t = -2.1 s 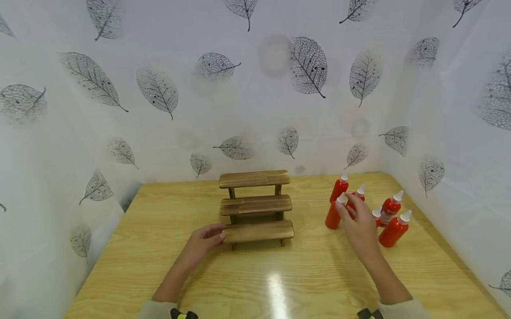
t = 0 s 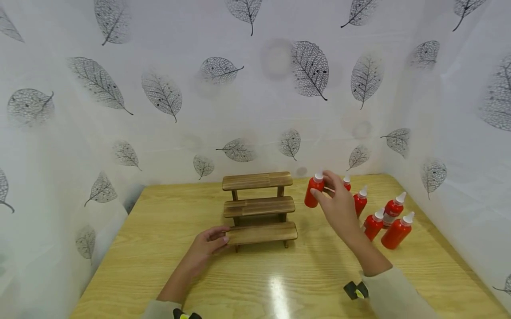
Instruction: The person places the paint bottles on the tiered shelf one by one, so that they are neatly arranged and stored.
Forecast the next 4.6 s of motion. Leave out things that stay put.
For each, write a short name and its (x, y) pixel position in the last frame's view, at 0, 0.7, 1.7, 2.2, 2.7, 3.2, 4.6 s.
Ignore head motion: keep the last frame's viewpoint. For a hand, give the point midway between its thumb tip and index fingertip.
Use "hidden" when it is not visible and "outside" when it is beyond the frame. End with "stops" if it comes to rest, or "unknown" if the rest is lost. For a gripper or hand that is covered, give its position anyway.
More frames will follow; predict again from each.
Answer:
red paint bottle: (314, 191) (283, 167) (245, 166) stops
right hand: (317, 181) (284, 156) (243, 154) (241, 153) (261, 158) (307, 180) (429, 226)

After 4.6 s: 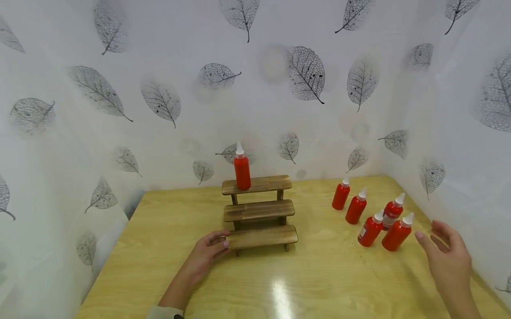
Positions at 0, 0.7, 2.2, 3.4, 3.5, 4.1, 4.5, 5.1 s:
red paint bottle: (398, 234) (398, 234) (404, 221) (339, 187) (335, 186) (314, 179) (291, 169) (273, 167)
right hand: (428, 227) (410, 229) (414, 209) (344, 171) (339, 169) (316, 163) (293, 155) (272, 153)

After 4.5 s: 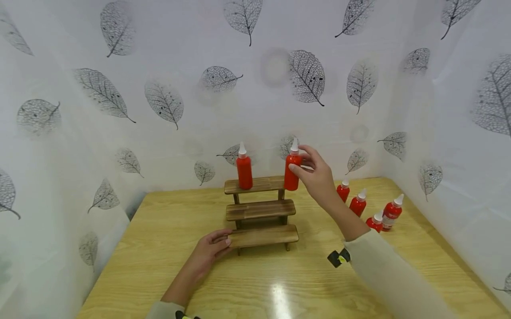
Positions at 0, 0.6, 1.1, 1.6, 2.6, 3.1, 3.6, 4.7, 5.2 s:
red paint bottle: (292, 169) (274, 168) stops
right hand: (294, 155) (273, 154) (270, 153) (270, 155) (322, 175) (374, 197) (382, 216) (377, 217) (372, 214)

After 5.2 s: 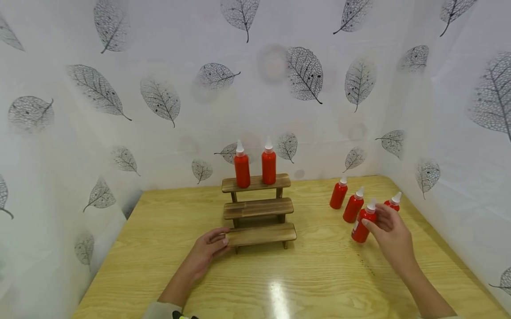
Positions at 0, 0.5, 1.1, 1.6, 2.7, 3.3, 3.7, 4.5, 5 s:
red paint bottle: (363, 223) (346, 214) (313, 199) (277, 194) (242, 196) stops
right hand: (369, 213) (351, 203) (319, 187) (279, 183) (240, 185) (240, 186) (248, 190) (309, 196) (354, 197)

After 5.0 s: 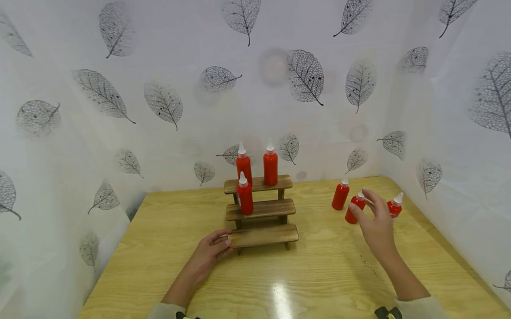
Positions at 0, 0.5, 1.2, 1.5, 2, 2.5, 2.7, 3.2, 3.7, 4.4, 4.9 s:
red paint bottle: (354, 209) (354, 209) (355, 208) (356, 208) (351, 207) (328, 199) (319, 197) (290, 198) (277, 196) stops
right hand: (356, 197) (367, 197) (362, 197) (362, 197) (358, 194) (335, 186) (324, 185) (291, 187) (276, 186) (272, 183) (274, 183)

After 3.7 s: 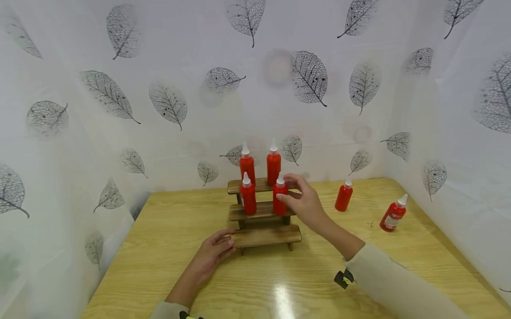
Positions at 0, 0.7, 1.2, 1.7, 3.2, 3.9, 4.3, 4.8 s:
red paint bottle: (344, 197) (344, 197) (344, 197) (344, 197) (343, 196) (343, 197) (336, 198) (321, 198)
right hand: (280, 187) (275, 184) (277, 184) (287, 181) (350, 186) (347, 185) (340, 185) (327, 186)

